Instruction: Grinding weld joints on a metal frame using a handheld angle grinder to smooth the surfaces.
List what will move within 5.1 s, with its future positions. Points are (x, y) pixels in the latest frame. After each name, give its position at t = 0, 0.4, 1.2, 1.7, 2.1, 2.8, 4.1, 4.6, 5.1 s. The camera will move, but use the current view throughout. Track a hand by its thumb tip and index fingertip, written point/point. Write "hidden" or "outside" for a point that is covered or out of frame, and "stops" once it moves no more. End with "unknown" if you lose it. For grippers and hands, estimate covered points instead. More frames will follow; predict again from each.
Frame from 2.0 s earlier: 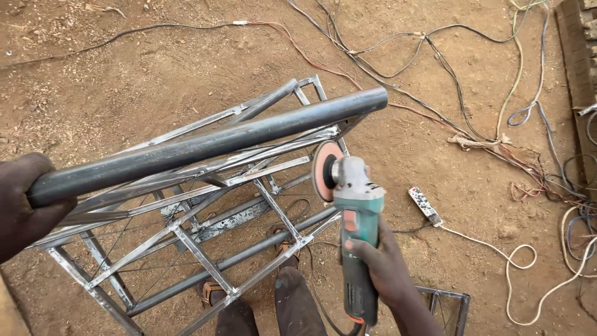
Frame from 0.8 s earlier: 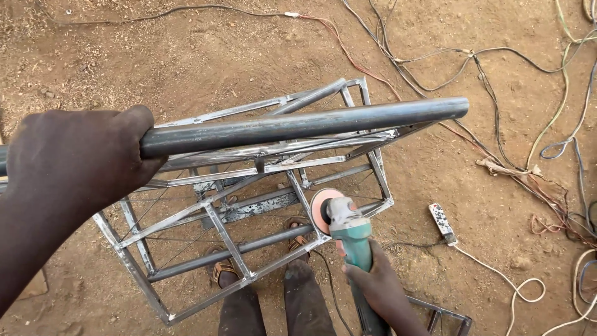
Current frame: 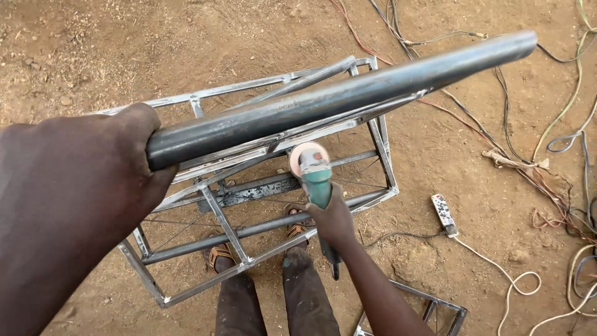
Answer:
teal angle grinder: (319, 191) (338, 168) (324, 200) (256, 205) (252, 208) (224, 216) (223, 248) (212, 226) (220, 245)
welded metal frame with round top rail: (266, 145) (254, 157) (202, 167) (145, 184) (104, 210) (109, 215) (121, 195) (168, 157) (145, 165)
left hand: (171, 156)/(139, 165) (197, 178)/(169, 172) (187, 147)/(159, 137) (144, 181)/(76, 194) (146, 176)/(90, 181) (159, 163)/(103, 162) (44, 113)/(51, 170) (67, 97)/(44, 154) (53, 106)/(35, 162)
right hand: (310, 206)/(325, 191) (329, 181)/(343, 170) (316, 215)/(328, 202) (248, 221)/(262, 206) (244, 224)/(260, 216) (219, 229)/(230, 215) (218, 245)/(216, 244) (205, 227)/(202, 237) (208, 252)/(213, 245)

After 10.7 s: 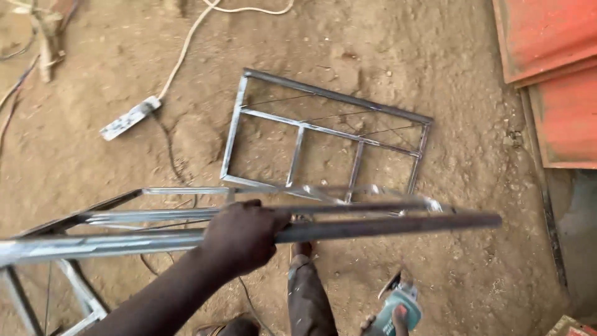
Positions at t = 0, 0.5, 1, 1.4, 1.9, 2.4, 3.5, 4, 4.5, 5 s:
teal angle grinder: (396, 310) (401, 281) (406, 258) (390, 200) (258, 261) outside (135, 309) (142, 263) (122, 276) (116, 297)
welded metal frame with round top rail: (252, 213) (320, 163) (316, 132) (201, 178) stops
welded metal frame with round top rail: (47, 294) (47, 294) (47, 294) (47, 294) (47, 294) outside outside outside outside outside
left hand: (267, 233)/(278, 236) (342, 144)/(342, 141) (302, 76)/(310, 69) (308, 200)/(304, 197) (315, 295)/(299, 272) outside outside outside/(114, 333) outside outside

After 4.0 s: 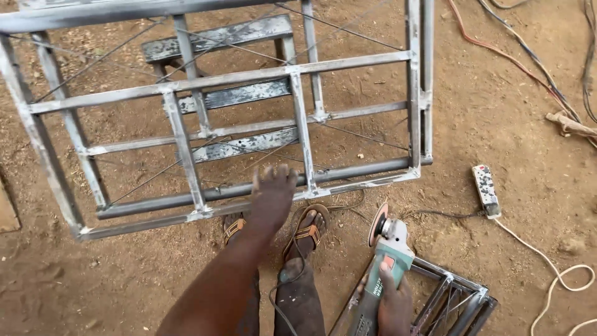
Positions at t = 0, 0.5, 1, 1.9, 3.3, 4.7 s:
teal angle grinder: (384, 271) (381, 251) (354, 227) (360, 250) (339, 249) (300, 237)
welded metal frame with round top rail: (233, 98) (221, 72) (225, 78) (222, 75) (224, 90) (215, 97)
left hand: (281, 199)/(293, 171) (271, 193)/(271, 181) (246, 204)/(244, 181) (151, 173)/(116, 161) (138, 171)/(136, 167) (76, 211)/(80, 213)
right hand: (384, 268)/(385, 260) (369, 254)/(375, 253) (340, 249)/(367, 228) (343, 255)/(361, 252) (318, 262)/(336, 256) (281, 254)/(304, 247)

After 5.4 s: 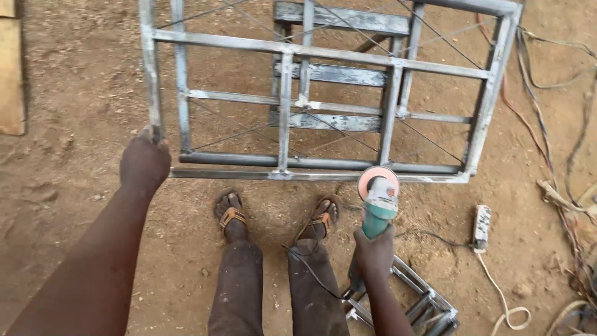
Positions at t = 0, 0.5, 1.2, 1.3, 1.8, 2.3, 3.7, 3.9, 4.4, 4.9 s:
teal angle grinder: (376, 219) (224, 217) (228, 212) (269, 218) (219, 218) (317, 221) (403, 221) (447, 225) (469, 216) (486, 157)
welded metal frame with round top rail: (331, 75) (319, 74) (316, 71) (315, 67) (328, 70) (334, 71) (338, 74) (329, 75) (324, 73) (320, 74)
left hand: (162, 143)/(157, 144) (131, 121)/(148, 126) (136, 105)/(157, 109) (148, 110)/(160, 110) (158, 117)/(166, 118) (165, 121)/(166, 123) (297, 142)/(272, 125) (286, 126)/(268, 124) (274, 127)/(265, 121) (274, 129)/(267, 123)
right hand: (358, 231)/(377, 232) (212, 236)/(235, 221) (215, 235)/(240, 218) (247, 234)/(272, 228) (205, 238)/(230, 227) (295, 233)/(323, 229) (387, 230)/(405, 225) (429, 225)/(441, 227) (456, 218)/(462, 220) (472, 156)/(482, 165)

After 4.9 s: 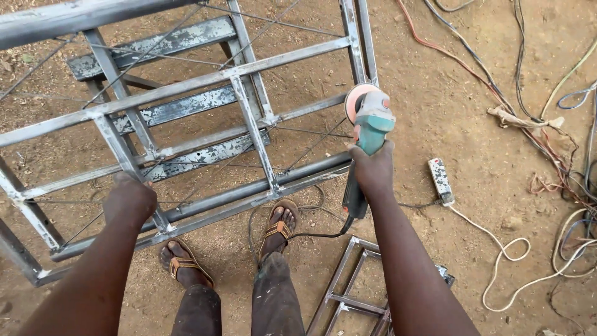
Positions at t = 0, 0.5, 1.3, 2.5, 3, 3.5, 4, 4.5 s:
teal angle grinder: (369, 140) (359, 224) (314, 214) (286, 41) (272, 34) (267, 27) (261, 20) (266, 20)
welded metal frame with round top rail: (173, 112) (175, 108) (118, 134) (111, 134) (108, 134) (110, 128) stops
left hand: (140, 193)/(134, 188) (161, 153)/(141, 152) (138, 127)/(142, 107) (152, 119)/(160, 109) (149, 118)/(158, 110) (150, 116)/(156, 106) stops
right hand: (352, 146)/(372, 148) (343, 228)/(351, 224) (290, 212)/(306, 219) (262, 44)/(308, 52) (242, 37)/(285, 46) (237, 34)/(281, 45) (227, 23)/(273, 36) (236, 21)/(279, 35)

